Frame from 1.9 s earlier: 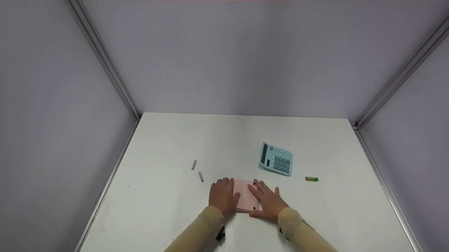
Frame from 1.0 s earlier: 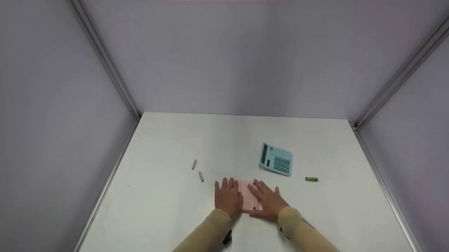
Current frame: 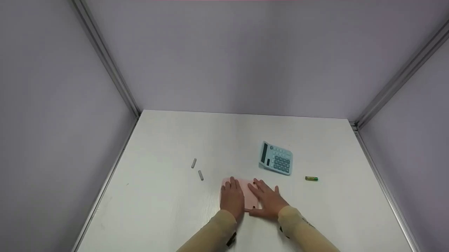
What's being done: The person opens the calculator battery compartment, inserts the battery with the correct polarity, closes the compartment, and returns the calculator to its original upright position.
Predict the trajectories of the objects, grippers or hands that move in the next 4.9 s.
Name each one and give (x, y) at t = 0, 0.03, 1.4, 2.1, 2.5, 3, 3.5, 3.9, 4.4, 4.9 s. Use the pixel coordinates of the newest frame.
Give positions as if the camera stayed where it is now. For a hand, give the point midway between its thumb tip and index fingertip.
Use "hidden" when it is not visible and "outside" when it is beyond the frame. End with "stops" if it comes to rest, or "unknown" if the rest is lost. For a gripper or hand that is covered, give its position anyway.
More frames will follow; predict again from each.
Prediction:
pink battery cover: hidden hidden (236, 192) (236, 193) (236, 192) (234, 192) (233, 192) (233, 192) (233, 193) (226, 186)
left hand: (238, 187) (238, 187) (237, 190) (237, 192) (237, 191) (236, 189) (235, 189) (233, 190) (234, 190) (228, 183)

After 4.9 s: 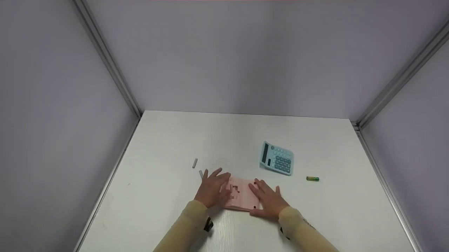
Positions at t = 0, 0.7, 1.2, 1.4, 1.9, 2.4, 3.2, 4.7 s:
pink battery cover: (227, 186) (202, 178) (190, 182) (188, 186) (188, 189) (188, 190) (190, 190) hidden
left hand: (229, 183) (203, 176) (189, 181) (188, 185) (188, 188) (188, 188) (190, 189) (198, 181)

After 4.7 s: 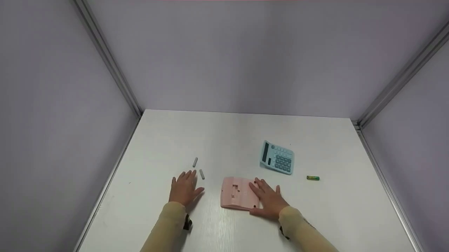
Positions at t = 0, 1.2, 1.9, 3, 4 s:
small gray battery: (202, 174) hidden hidden hidden (214, 184)
left hand: (198, 180) (203, 178) (205, 180) (211, 182) (211, 185)

